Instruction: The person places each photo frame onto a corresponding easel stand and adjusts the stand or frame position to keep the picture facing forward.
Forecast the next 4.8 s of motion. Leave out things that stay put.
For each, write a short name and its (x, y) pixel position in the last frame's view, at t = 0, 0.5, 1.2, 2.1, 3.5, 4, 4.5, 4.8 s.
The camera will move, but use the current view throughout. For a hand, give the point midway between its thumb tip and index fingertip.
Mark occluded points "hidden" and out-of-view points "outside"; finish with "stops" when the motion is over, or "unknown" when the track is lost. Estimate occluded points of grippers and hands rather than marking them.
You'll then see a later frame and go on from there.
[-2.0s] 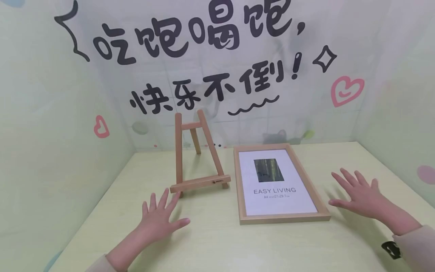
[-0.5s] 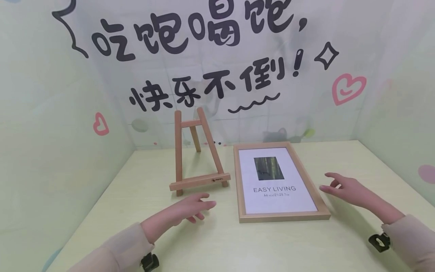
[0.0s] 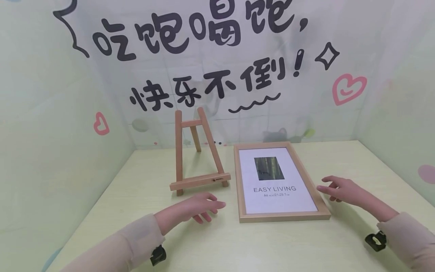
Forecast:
left hand: (215, 203) (223, 206) (230, 209) (238, 211) stops
right hand: (314, 186) (312, 189) (309, 193) (309, 202) stops

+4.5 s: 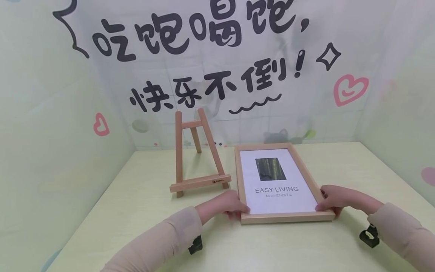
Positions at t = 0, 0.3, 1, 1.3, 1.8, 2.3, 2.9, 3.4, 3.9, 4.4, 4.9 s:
wooden photo frame with bamboo picture: (276, 180) (276, 180) (276, 180) (277, 180) (278, 174) (281, 166) (282, 156) (278, 148) (277, 140) (272, 129) (266, 120)
left hand: (239, 213) (239, 214) (238, 214) (238, 213) (239, 208) (241, 202) (240, 198) (237, 194) (235, 186) (229, 177) (223, 170)
right hand: (311, 204) (311, 205) (312, 204) (313, 203) (314, 201) (317, 196) (316, 192) (312, 187) (309, 180) (303, 170) (295, 161)

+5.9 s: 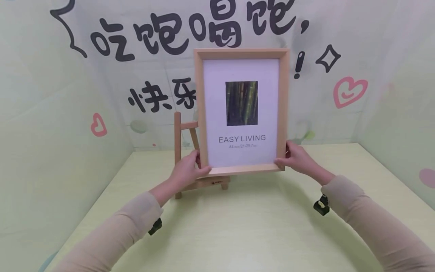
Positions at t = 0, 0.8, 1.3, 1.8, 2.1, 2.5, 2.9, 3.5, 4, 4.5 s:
wooden photo frame with bamboo picture: (242, 114) (223, 112) (215, 114) (208, 117) (203, 118) (200, 121) (196, 122) (194, 126) stops
left hand: (201, 164) (185, 163) (178, 165) (171, 167) (168, 168) (165, 170) (161, 172) (159, 175) stops
right hand: (270, 153) (253, 150) (247, 151) (240, 152) (237, 152) (232, 155) (228, 156) (226, 159) stops

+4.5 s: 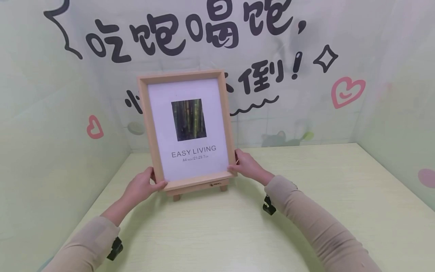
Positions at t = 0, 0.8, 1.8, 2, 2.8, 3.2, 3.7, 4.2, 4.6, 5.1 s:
left hand: (157, 180) (158, 179) (158, 179) (158, 179) (157, 176) (161, 183) (165, 187) stops
right hand: (223, 161) (223, 161) (224, 161) (224, 162) (224, 165) (221, 175) (219, 177) stops

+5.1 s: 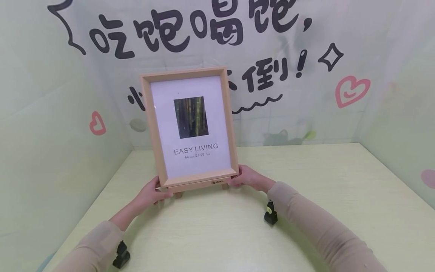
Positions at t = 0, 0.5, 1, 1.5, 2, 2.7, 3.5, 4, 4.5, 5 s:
wooden photo frame with bamboo picture: (192, 128) (192, 128) (192, 129) (199, 127) (205, 126) (214, 123) (222, 124) (226, 124) (229, 123) (232, 124)
small wooden easel stand: (200, 186) (200, 186) (200, 186) (205, 183) (211, 181) (218, 180) (224, 181) (227, 181) (231, 180) (233, 181)
left hand: (165, 185) (164, 183) (164, 183) (170, 181) (175, 178) (183, 176) (189, 176) (193, 175) (196, 174) (198, 174)
right hand: (221, 177) (222, 176) (222, 176) (228, 175) (232, 174) (239, 172) (246, 174) (250, 175) (253, 175) (255, 175)

